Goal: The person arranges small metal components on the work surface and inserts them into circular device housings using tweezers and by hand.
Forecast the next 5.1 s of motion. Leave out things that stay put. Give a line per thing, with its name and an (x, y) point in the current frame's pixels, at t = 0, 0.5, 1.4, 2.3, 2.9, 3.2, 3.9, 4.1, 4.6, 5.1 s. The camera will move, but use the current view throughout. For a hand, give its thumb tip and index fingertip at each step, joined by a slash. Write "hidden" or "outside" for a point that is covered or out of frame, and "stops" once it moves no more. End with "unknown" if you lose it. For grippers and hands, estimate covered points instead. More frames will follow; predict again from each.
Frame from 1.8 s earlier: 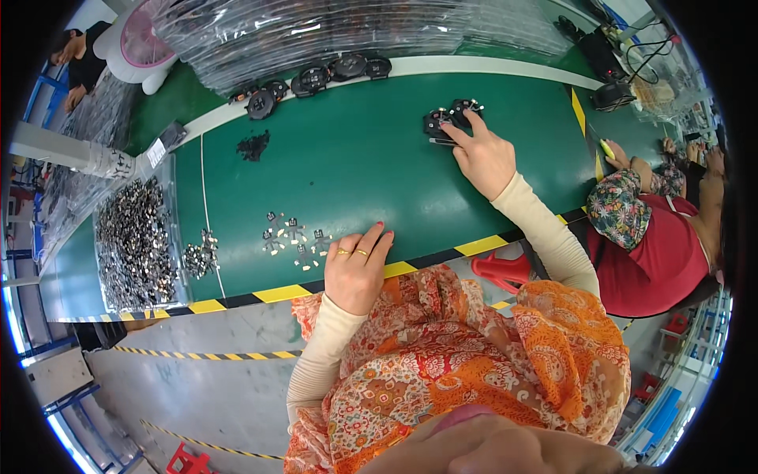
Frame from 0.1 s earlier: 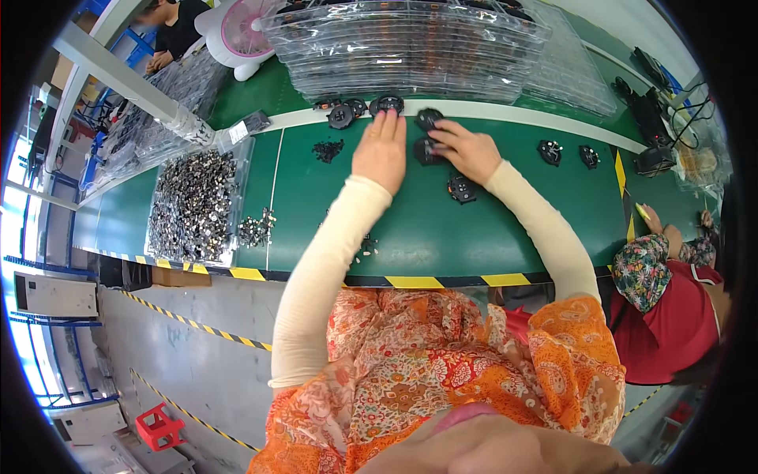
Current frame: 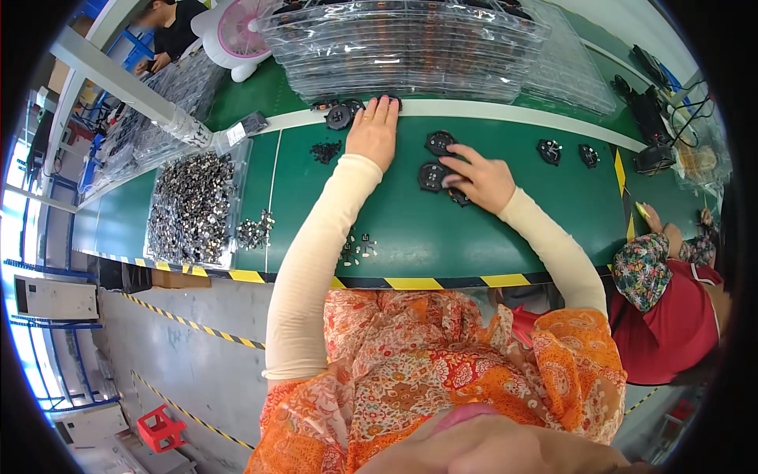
metal tweezers: hidden (463, 182) (411, 252) (511, 231) (498, 241) (493, 242) (490, 237) (490, 235) (472, 257) (454, 278)
round black device housing: (459, 193) (466, 177) (463, 225) (444, 243) (441, 255) (442, 249) stops
round black device housing: (386, 105) (409, 167) (430, 151) stops
round black device housing: (441, 143) (447, 132) (424, 119) stops
small metal flex component: hidden hidden (371, 240) (476, 216) (451, 240) (445, 245) stops
left hand: (389, 127)/(391, 101) (401, 201)/(409, 176) (380, 264)/(374, 247) (449, 284)/(456, 253) (433, 283)/(444, 265) (443, 276)/(440, 266) (443, 276)/(440, 264) (442, 276)/(441, 264) stops
right hand: (450, 182)/(445, 163) (454, 166)/(456, 152) (427, 262)/(408, 256) (513, 227)/(508, 219) (492, 238)/(496, 232) (486, 240)/(496, 238) (483, 233)/(492, 233) (484, 233)/(491, 232) (480, 254)/(469, 237) (467, 270)/(448, 255)

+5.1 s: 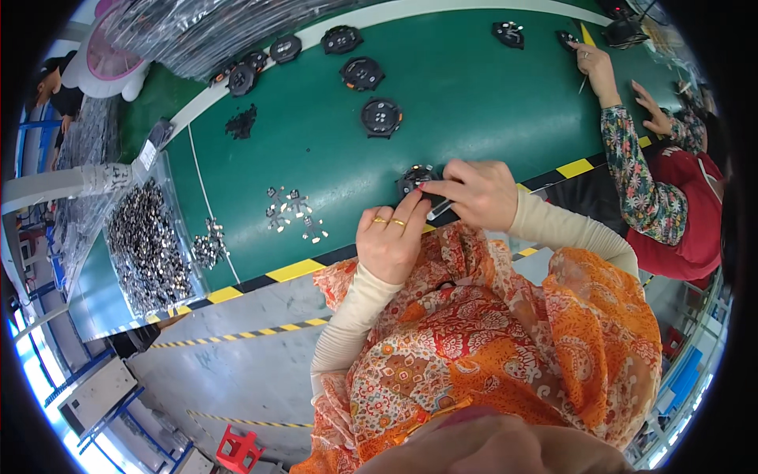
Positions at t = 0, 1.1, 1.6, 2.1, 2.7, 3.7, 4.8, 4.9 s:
metal tweezers: (442, 209) hidden hidden (379, 213) (388, 175) (463, 163) (463, 159) (470, 158)
round black device housing: (418, 184) (486, 43) stops
round black device housing: (380, 117) (380, 117) (380, 117) (380, 117) (380, 117) (408, 193) stops
small metal flex component: hidden (313, 226) (338, 217) (349, 214) (366, 173) (409, 186) stops
left hand: (422, 217)/(425, 201) (407, 215)/(404, 203) (352, 235)/(342, 222) (362, 236)/(355, 222) (341, 251)/(329, 232) (410, 225)/(408, 209) (405, 231)/(411, 207) (404, 230)/(410, 206)
right hand: (453, 195)/(427, 186) (362, 96)/(347, 92) (423, 245)/(407, 216) (420, 228)/(397, 224) (431, 186)/(415, 188) (456, 162)/(465, 152) (455, 158)/(457, 148) (463, 163)/(454, 149)

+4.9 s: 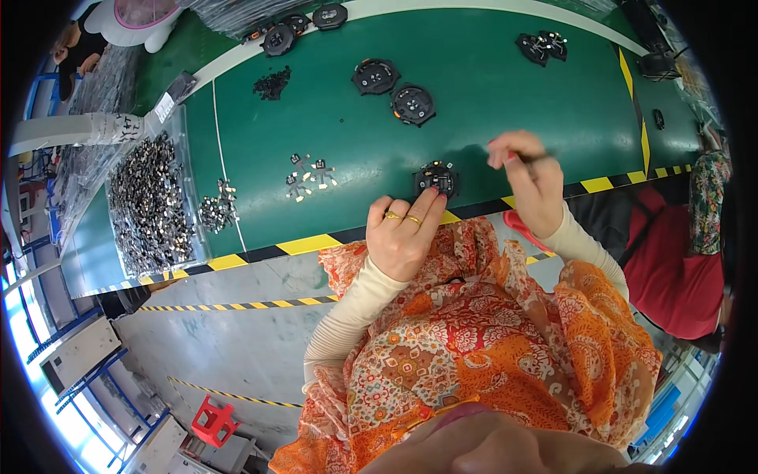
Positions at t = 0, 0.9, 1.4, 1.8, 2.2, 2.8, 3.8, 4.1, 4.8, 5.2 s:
metal tweezers: (507, 158) (438, 131) (426, 161) (415, 187) (390, 185) (497, 144) (488, 158) (488, 157) (455, 203) (489, 72)
round black device housing: (435, 181) (513, 49) stops
round black device housing: (412, 104) (416, 105) (440, 152) (440, 152) (440, 152) (429, 173) (434, 183) (434, 182) (439, 173) (484, 54)
round black device housing: (374, 77) (377, 74) (394, 80) stops
small metal flex component: hidden hidden hidden (363, 181) (361, 181) (446, 132) (436, 176) (436, 177) (440, 164) hidden
left hand: (427, 219)/(437, 195) (390, 132)/(396, 96) (410, 191)/(400, 157) (390, 210)/(376, 189) (382, 211)/(368, 193) (436, 204)/(435, 177) (435, 212)/(435, 200) (431, 215)/(436, 198) (423, 217)/(436, 197) (422, 206)/(429, 197)
right hand: (499, 161)/(494, 146) (448, 121)/(427, 104) (437, 77)/(427, 64) (443, 208)/(421, 201) (437, 203)/(411, 202) (502, 143)/(492, 133) (486, 153)/(497, 149) (486, 152)/(497, 148) (470, 192)/(441, 175) (505, 78)/(490, 56)

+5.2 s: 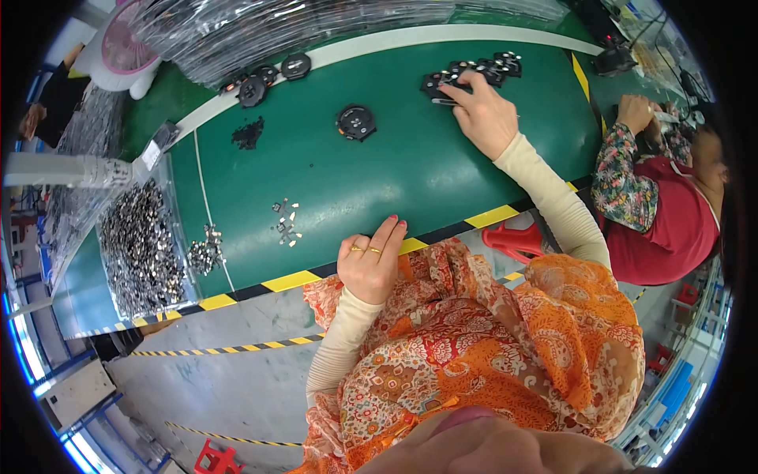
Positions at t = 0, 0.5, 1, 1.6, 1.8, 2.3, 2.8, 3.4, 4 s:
metal tweezers: (445, 102) (379, 184) (350, 214) (325, 211) (355, 221) (349, 224) (364, 220) stops
round black device housing: (355, 122) (352, 159) (345, 165) stops
small metal flex component: (287, 231) (287, 231) (320, 233) (319, 234) (320, 235) (317, 234) (317, 235) (313, 236) (319, 234)
left hand: (393, 235)/(398, 225) (364, 253)/(359, 236) (339, 247)/(326, 232) (338, 249)/(327, 233) (339, 249)/(327, 233) (340, 252)/(329, 235) (340, 253)/(331, 238) unknown
right hand: (461, 105)/(445, 86) (385, 174)/(364, 159) (354, 225)/(334, 219) (329, 215)/(310, 216) (378, 224)/(356, 228) (378, 231)/(358, 234) (376, 224)/(359, 226) (374, 225)/(359, 227) (391, 228)/(373, 230)

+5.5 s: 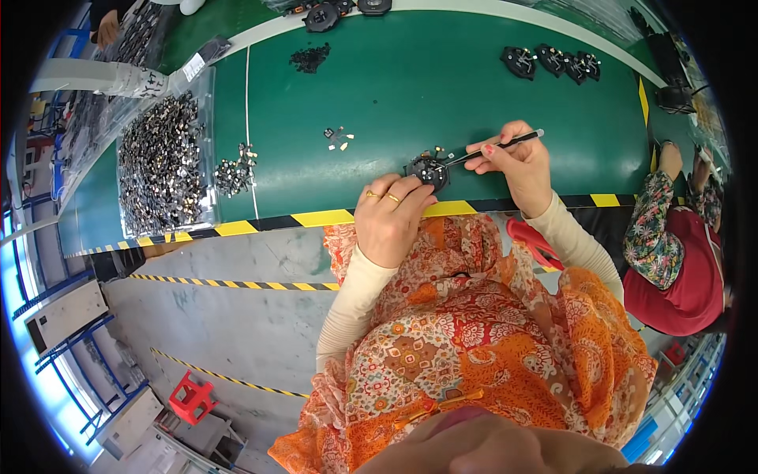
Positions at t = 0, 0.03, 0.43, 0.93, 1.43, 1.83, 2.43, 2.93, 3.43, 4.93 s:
metal tweezers: (491, 148) (491, 147) (483, 142) (483, 137) (480, 138) (483, 143) (464, 191) (450, 204) (488, 90) (409, 53)
round black device housing: (519, 62) (519, 62) (519, 62) (519, 62) (519, 62) (519, 62) (519, 62) (519, 62) (520, 62) (595, 64)
round black device housing: (428, 173) (427, 173) (428, 173) (428, 174) (428, 173) (429, 172) (432, 170) (433, 171) (486, 73) (576, 56)
left hand: (429, 201)/(427, 186) (429, 201)/(427, 187) (427, 202)/(425, 190) (429, 202)/(428, 190) (425, 203)/(429, 189) (418, 204)/(431, 189) (416, 203)/(430, 188) (415, 199)/(429, 188) (421, 195)/(427, 187) (414, 195)/(426, 181)
right hand: (488, 143)/(500, 135) (486, 142)/(498, 134) (479, 138)/(492, 129) (480, 130)/(491, 121) (473, 133)/(484, 124) (478, 137)/(489, 129) (476, 190)/(449, 165) (459, 201)/(438, 175) (501, 96)/(493, 79) (406, 46)/(398, 24)

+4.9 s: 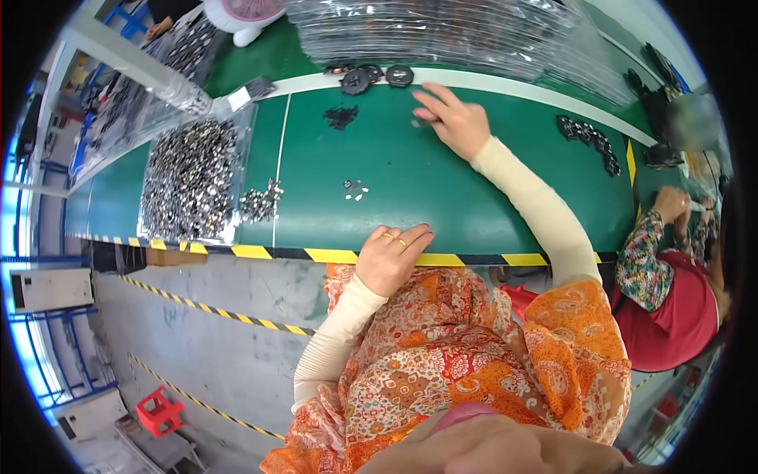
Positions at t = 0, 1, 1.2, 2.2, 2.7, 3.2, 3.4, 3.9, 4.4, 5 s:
metal tweezers: (423, 123) (371, 87) (353, 83) (426, 125) (480, 155) (471, 161) (456, 173) (412, 210) (469, 129) (515, 188)
round black device housing: (354, 82) (358, 80) (345, 77) (415, 142) (455, 118) (456, 118) (455, 124) (455, 124) (455, 124) (455, 211)
round black device housing: (339, 70) hidden hidden (344, 74) (405, 100) (419, 104) stops
small metal flex component: (354, 188) (354, 188) (354, 188) (354, 188) hidden hidden hidden (377, 205) (438, 115) (479, 171)
left hand: (413, 247)/(425, 235) (364, 93)/(350, 73) (342, 88)/(338, 71) (355, 83)/(357, 70) (419, 131)/(411, 104) (410, 219)/(401, 178) (406, 219)/(386, 176) (386, 234)/(380, 211) (425, 177)/(433, 148) (470, 245)/(473, 212)
right hand: (422, 117)/(417, 96) (382, 81)/(357, 66) (360, 76)/(331, 56) (421, 121)/(414, 106) (465, 155)/(463, 133) (456, 154)/(453, 135) (467, 161)/(460, 146) (437, 232)/(422, 220) (481, 136)/(470, 128) (519, 187)/(512, 177)

